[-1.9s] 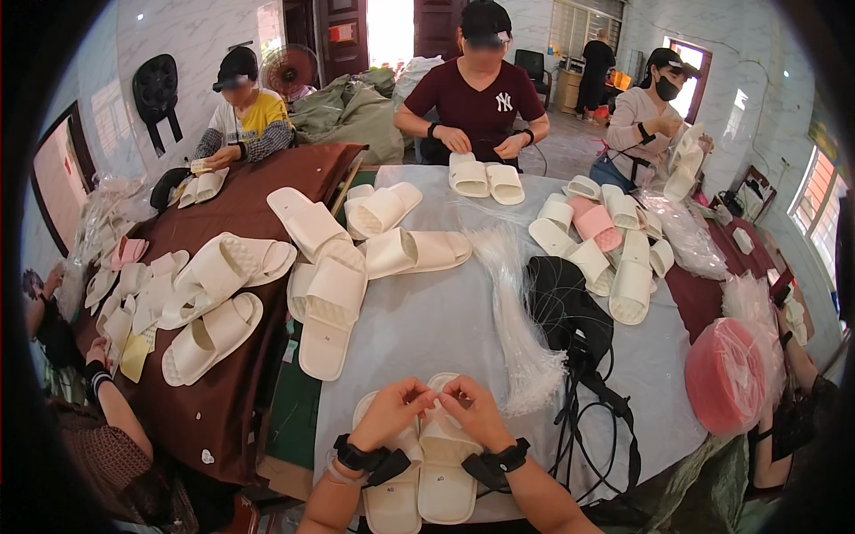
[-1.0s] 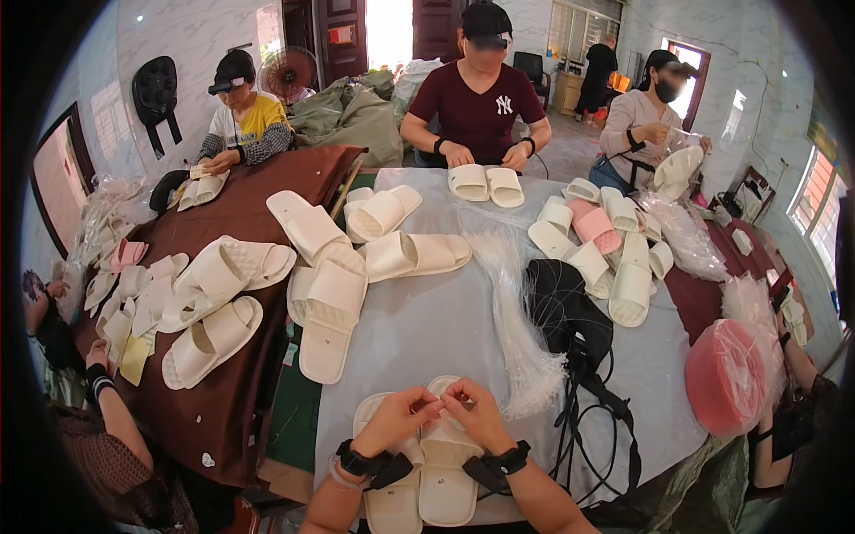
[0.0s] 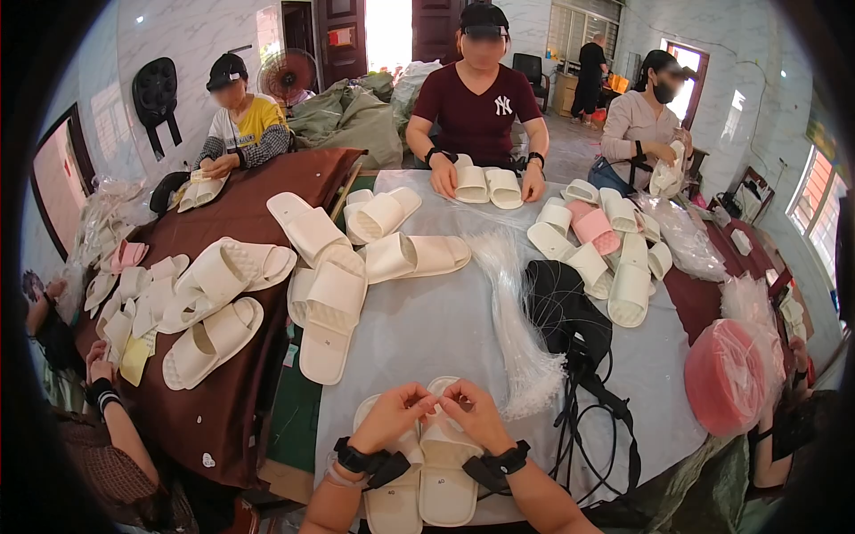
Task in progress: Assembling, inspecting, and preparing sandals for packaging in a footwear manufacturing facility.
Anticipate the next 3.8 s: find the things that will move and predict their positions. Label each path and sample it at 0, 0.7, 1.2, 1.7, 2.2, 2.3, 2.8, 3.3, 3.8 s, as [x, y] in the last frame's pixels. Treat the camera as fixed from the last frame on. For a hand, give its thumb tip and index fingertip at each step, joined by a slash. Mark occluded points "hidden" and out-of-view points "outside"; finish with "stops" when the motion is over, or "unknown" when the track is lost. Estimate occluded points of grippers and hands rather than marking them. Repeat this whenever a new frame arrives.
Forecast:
left hand: [433, 399]/[431, 403] [430, 397]/[428, 399] [432, 400]/[430, 403] [440, 406]/[437, 410] [261, 523]/[262, 514] outside outside [343, 481]/[337, 476] [358, 474]/[355, 474]
right hand: [443, 401]/[446, 399] [444, 402]/[447, 399] [444, 402]/[448, 400] [451, 398]/[453, 395] [486, 375]/[485, 367] [492, 371]/[489, 365] [474, 366]/[472, 357] [412, 498]/[417, 471] [411, 454]/[425, 443]

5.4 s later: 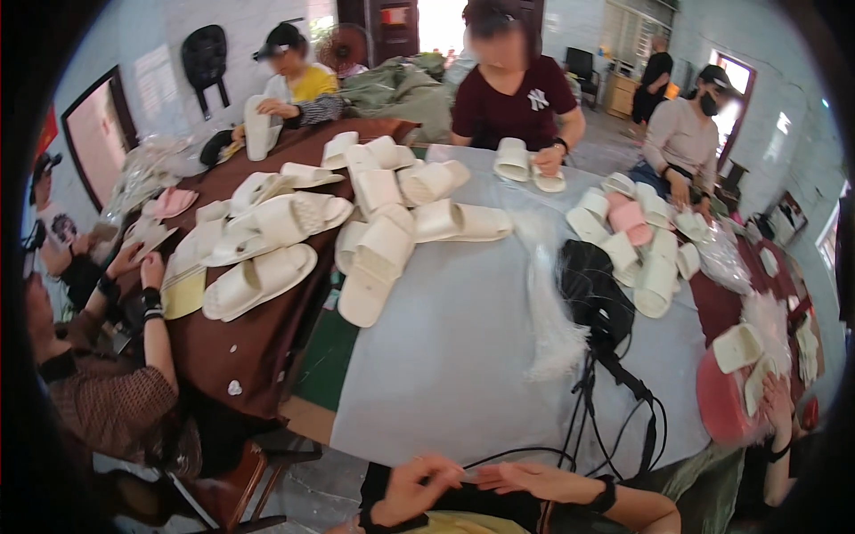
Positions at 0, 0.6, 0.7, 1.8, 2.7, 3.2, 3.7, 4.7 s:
cream slide sandal: [377, 264] [377, 264] [377, 264] [446, 243] [538, 75] [771, 310] [755, 361] [755, 361]
cream slide sandal: [373, 183] [373, 183] [373, 183] [373, 190] [475, 154] [700, 290] [777, 370] [777, 370]
left hand: [454, 474]/[457, 471] [387, 430]/[390, 429] [374, 423]/[378, 421] [452, 475]/[445, 468] [428, 466]/[435, 460] [434, 464]/[436, 459] [478, 479]/[477, 475] [411, 495]/[422, 499]
right hand: [502, 469]/[483, 473] [419, 349]/[417, 331] [403, 313]/[405, 286] [449, 242]/[462, 208] [569, 115]/[596, 72] [772, 327]/[787, 302] [573, 438]/[542, 439] [621, 347]/[616, 334]

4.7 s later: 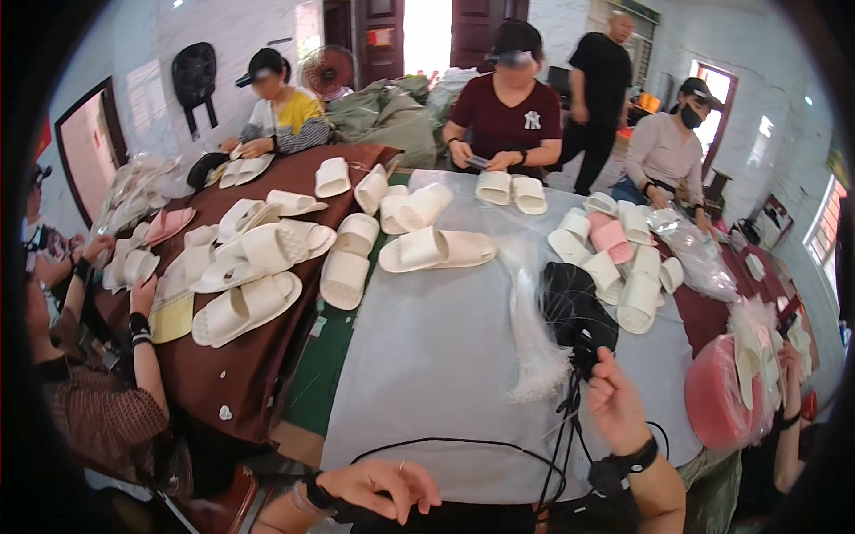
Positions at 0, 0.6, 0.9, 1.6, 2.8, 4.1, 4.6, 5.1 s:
cream slide sandal, left foot: [418, 250] [416, 251] [399, 248] [434, 415] [393, 401] [410, 398] stops
cream slide sandal, right foot: [461, 248] [457, 248] [437, 237] [492, 485] [474, 389] stops
thin clear plastic tie: hidden [648, 405] [625, 393] [440, 420] hidden hidden hidden hidden
left hand: [402, 513]/[413, 516] [438, 246]/[399, 242] [397, 255]/[374, 257] [419, 440]/[412, 385] [397, 362]/[394, 359] [420, 313]/[417, 302] [499, 464]/[498, 450] [424, 310]/[419, 308]
right hand: [606, 366]/[601, 352] [648, 424]/[637, 429] [630, 400]/[619, 405] [466, 452]/[460, 445] [409, 457]/[400, 463] outside outside outside

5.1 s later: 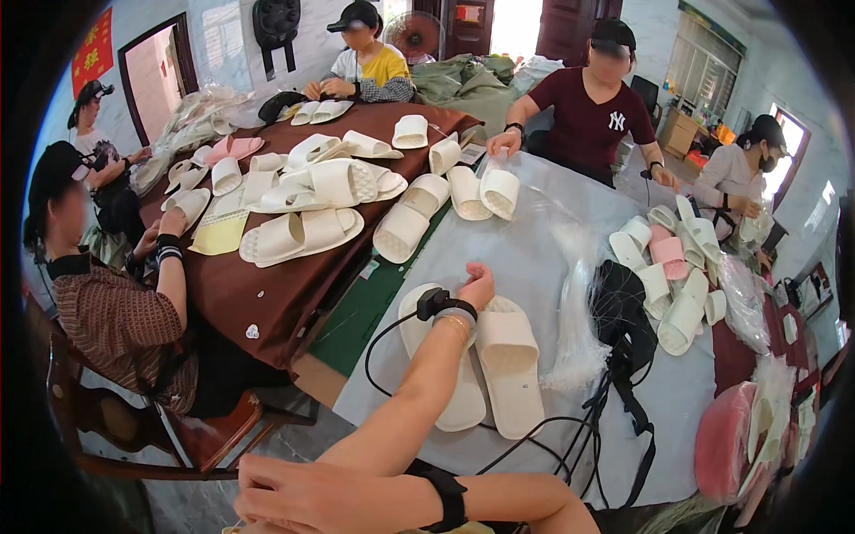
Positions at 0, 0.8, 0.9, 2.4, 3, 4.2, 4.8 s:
right hand: [271, 528]/[263, 523] [288, 525]/[268, 525] [272, 494]/[258, 494] outside/[245, 522] [278, 524]/[267, 501] [275, 514]/[280, 496] outside/[225, 524]

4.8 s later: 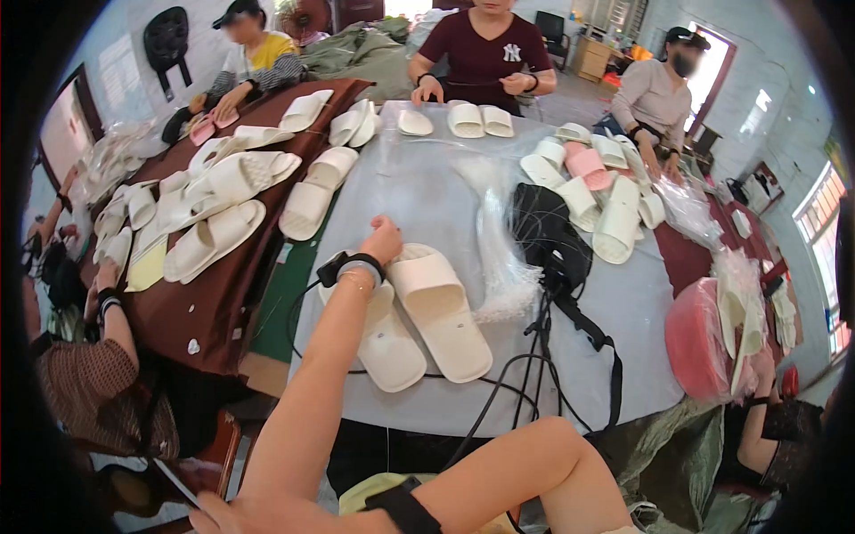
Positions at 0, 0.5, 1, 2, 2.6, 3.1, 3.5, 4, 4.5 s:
cream slide sandal, left foot: [378, 328] [368, 325] [366, 320] [372, 353] [372, 353] [372, 353] [374, 349] [368, 360] [371, 366]
cream slide sandal, right foot: [438, 311] [438, 311] [438, 311] [438, 311] [438, 311] [438, 311] [443, 370] stops
thin clear plastic tie: hidden hidden hidden hidden hidden hidden [434, 368] [445, 391] [423, 429]
left hand: [385, 242]/[380, 236] [362, 277]/[361, 268] [412, 338]/[384, 304] [381, 212]/[385, 209] [373, 215]/[376, 210] [362, 219]/[371, 217] [389, 346]/[381, 306] [377, 393]/[358, 348] [407, 450]/[419, 449]
right hand: outside/[205, 528] [232, 477]/[216, 455] [510, 378]/[492, 382] [351, 424]/[346, 418] [340, 363]/[343, 353] [353, 408]/[351, 403] [444, 379]/[436, 383] [456, 392]/[446, 396] [437, 410]/[429, 419]

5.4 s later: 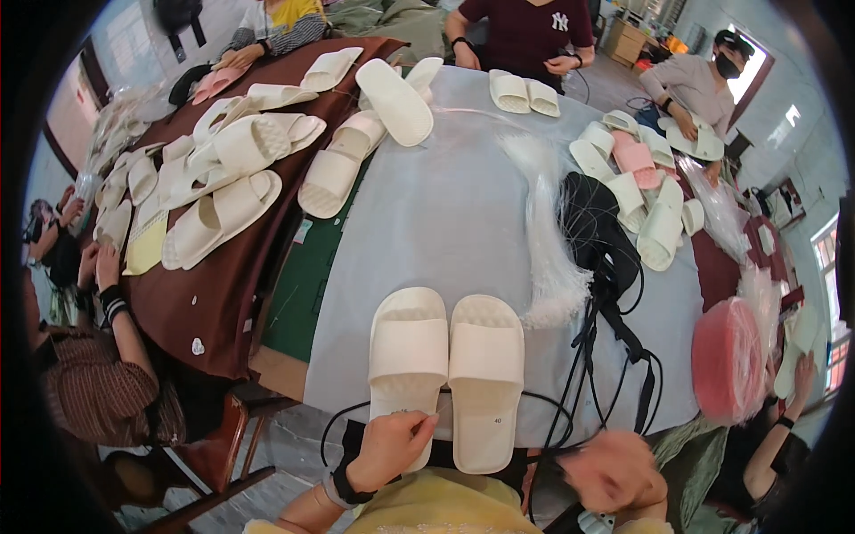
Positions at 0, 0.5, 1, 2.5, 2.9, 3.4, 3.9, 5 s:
thin clear plastic tie: [440, 415] [451, 408] [448, 407] [450, 408] [462, 401] stops
left hand: [441, 420]/[431, 422] [446, 415]/[438, 423] [444, 411]/[438, 423] [447, 410]/[440, 422] [465, 404]/[454, 425] [461, 406]/[452, 420] [462, 401]/[456, 413] [450, 401]/[453, 406]

